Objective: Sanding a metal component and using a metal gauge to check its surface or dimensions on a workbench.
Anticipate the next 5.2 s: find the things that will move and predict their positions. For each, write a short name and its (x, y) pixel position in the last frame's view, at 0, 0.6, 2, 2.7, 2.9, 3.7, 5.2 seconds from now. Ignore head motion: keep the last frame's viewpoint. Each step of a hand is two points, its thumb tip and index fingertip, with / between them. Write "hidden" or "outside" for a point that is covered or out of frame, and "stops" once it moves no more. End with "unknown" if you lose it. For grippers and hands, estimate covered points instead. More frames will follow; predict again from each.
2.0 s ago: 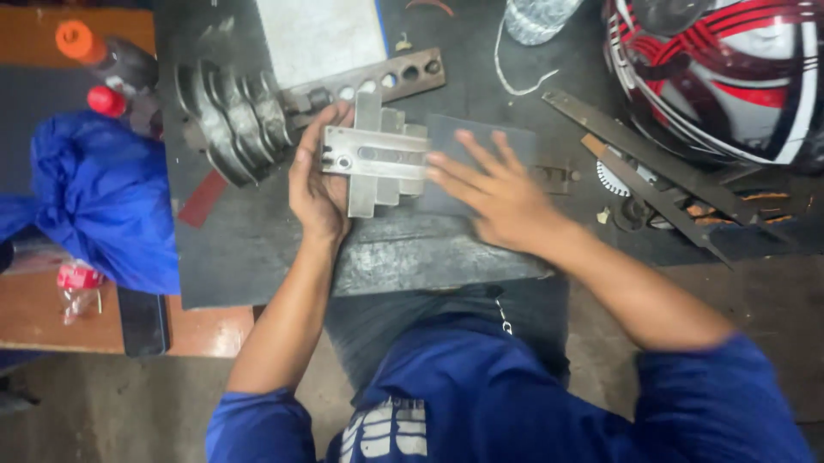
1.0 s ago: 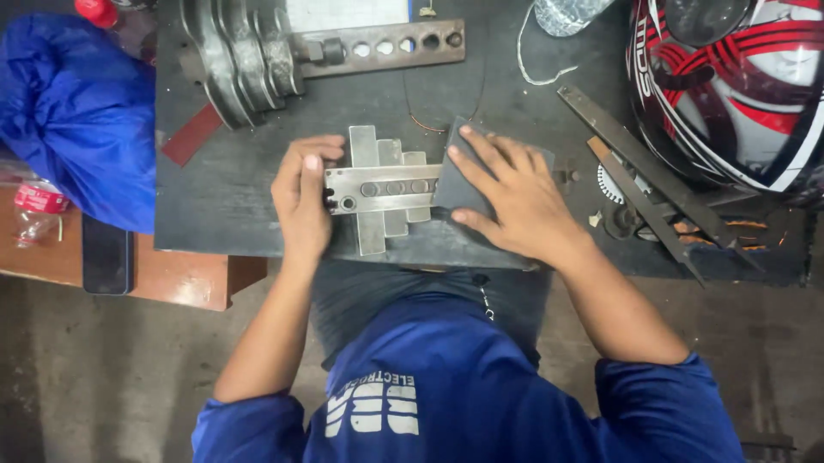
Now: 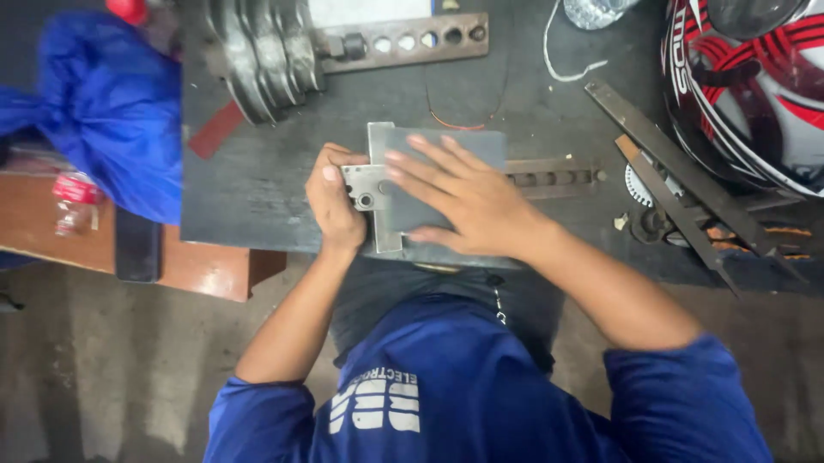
stepped metal component with long slotted bar: (435, 184) (440, 152) (419, 152) (424, 151) (425, 155) (412, 151) (406, 148)
gray sandpaper sheet: (445, 180) (519, 173) (462, 151) (475, 161) (431, 144) (445, 145) (427, 142)
left hand: (320, 171)/(366, 164) (327, 103)/(367, 111) (318, 107)/(365, 106) stops
right hand: (409, 241)/(392, 171) (479, 235)/(478, 155) (423, 225)/(413, 134) (440, 224)/(427, 145) (413, 205)/(400, 133) (440, 189)/(414, 156) (421, 154)/(451, 136)

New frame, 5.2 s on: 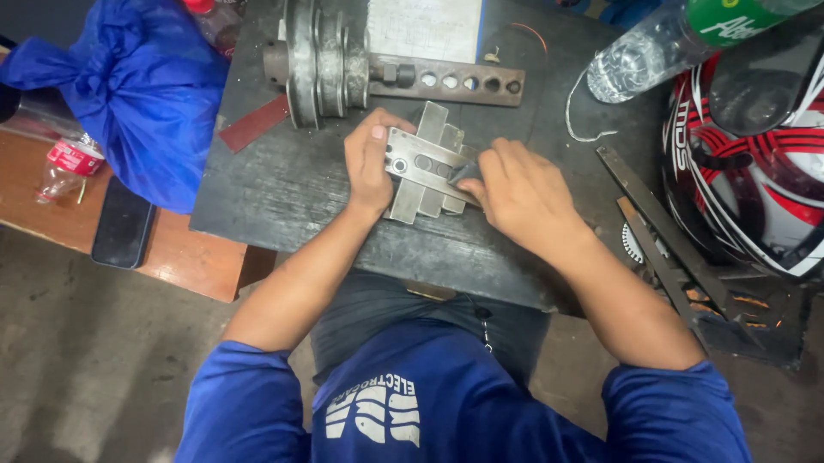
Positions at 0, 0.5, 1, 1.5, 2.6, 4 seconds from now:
gray sandpaper sheet: (469, 172) (463, 161) (443, 133) (449, 144) hidden hidden
right hand: (463, 182)/(491, 171) (460, 170)/(487, 162) (440, 143)/(464, 139) (445, 153)/(462, 150) (504, 168)/(524, 168) (501, 160)/(517, 160)

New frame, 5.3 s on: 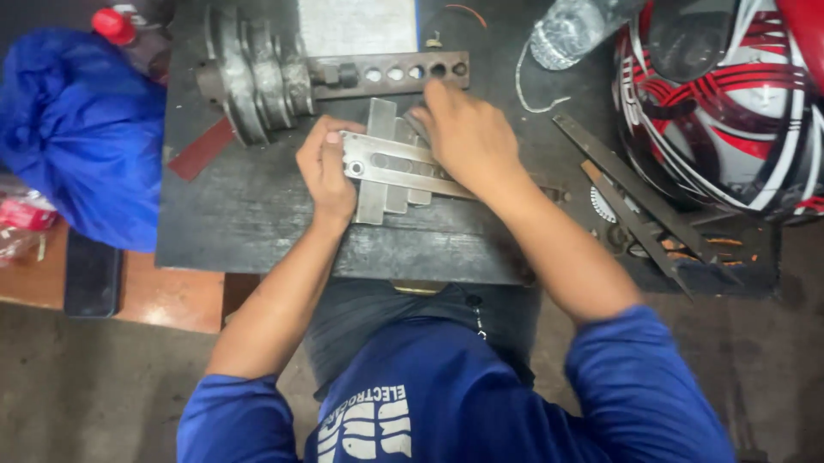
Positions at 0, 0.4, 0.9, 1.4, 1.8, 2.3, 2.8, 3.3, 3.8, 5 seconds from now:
gray sandpaper sheet: (418, 125) (435, 145) (457, 167) (462, 176) hidden hidden hidden hidden (429, 134) (522, 175)
left hand: (330, 131)/(363, 131) (331, 135)/(362, 134) (332, 134)/(363, 135) (333, 132)/(365, 133) (331, 130)/(363, 132) (333, 133)/(365, 134) (332, 136)/(351, 130) (333, 136)/(322, 119) stops
right hand: (416, 120)/(436, 116) (443, 146)/(458, 146) (454, 167)/(473, 168) (461, 178)/(475, 182) (445, 158)/(464, 154) (422, 159)/(428, 149) (403, 148)/(413, 140) (402, 142)/(402, 128) (432, 149)/(435, 141) (518, 172)/(526, 170)

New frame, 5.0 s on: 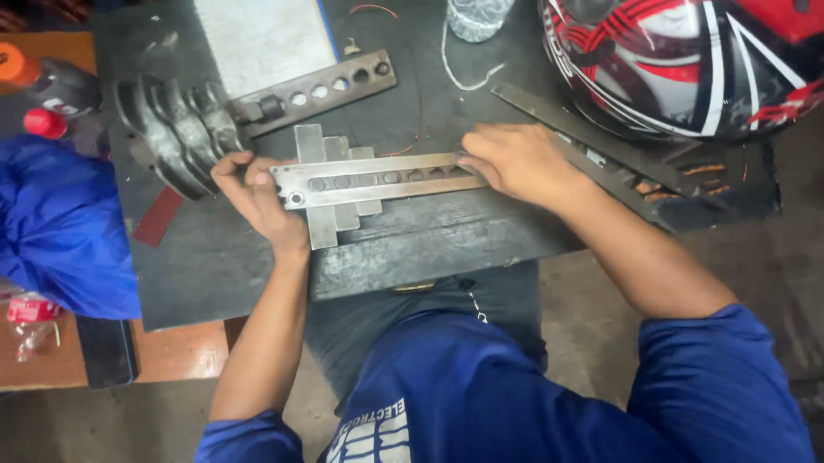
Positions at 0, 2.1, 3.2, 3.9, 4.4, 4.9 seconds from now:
stepped metal component with long slotted bar: (368, 179) hidden (432, 146) stops
gray sandpaper sheet: (463, 161) (525, 236) (425, 170) (460, 187) (462, 210) (470, 220)
right hand: (457, 159)/(467, 155) (515, 246)/(534, 207) (414, 184)/(433, 164) (439, 196)/(471, 164) (436, 209)/(478, 145) (443, 197)/(496, 139)

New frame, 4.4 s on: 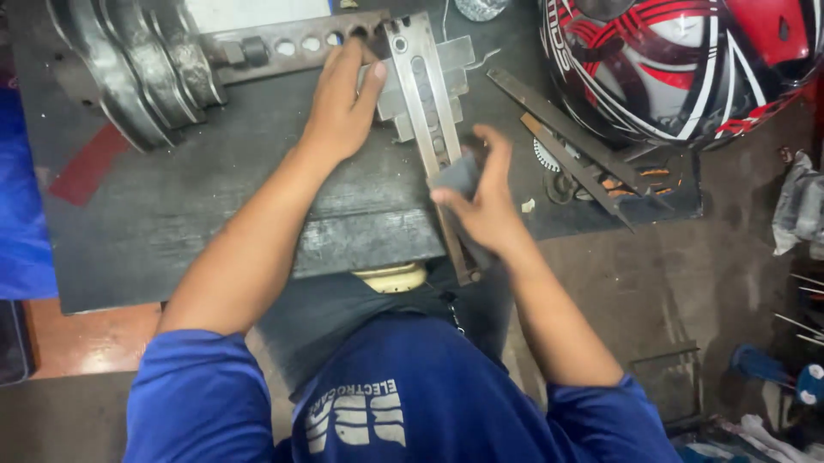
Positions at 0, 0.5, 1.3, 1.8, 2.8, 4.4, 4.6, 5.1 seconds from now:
gray sandpaper sheet: (457, 186) (463, 198) (446, 121) (442, 113) (450, 177) (457, 149) hidden hidden
right hand: (432, 184)/(478, 122) (439, 172)/(495, 118) (409, 99)/(492, 33) (406, 81)/(480, 21) (434, 169)/(481, 105) (438, 142)/(425, 103) (444, 183)/(431, 145) (439, 178)/(422, 144)

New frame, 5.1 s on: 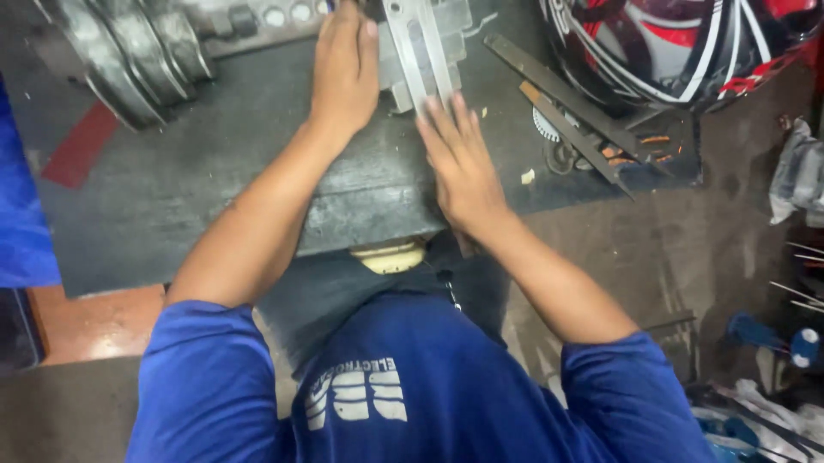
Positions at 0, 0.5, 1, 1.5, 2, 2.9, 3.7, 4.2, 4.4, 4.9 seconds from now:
stepped metal component with long slotted bar: (430, 87) (431, 93) (432, 71) (432, 82) (430, 84) (433, 83) (427, 74) (430, 81) (428, 68) (412, 68)
left hand: (367, 20)/(370, 34) (367, 19)/(372, 28) (367, 19)/(366, 31) (372, 19)/(369, 37) (370, 15)/(367, 34) (361, 17)/(369, 26) (348, 6)/(365, 23) (348, 18)/(346, 3) (353, 12)/(360, 19) (353, 18)/(355, 23)
right hand: (442, 147)/(423, 111) (427, 148)/(416, 113) (429, 123)/(417, 89) (442, 121)/(442, 81) (449, 97)/(453, 59) (412, 89)/(402, 43) outside outside (428, 119)/(418, 75) outside

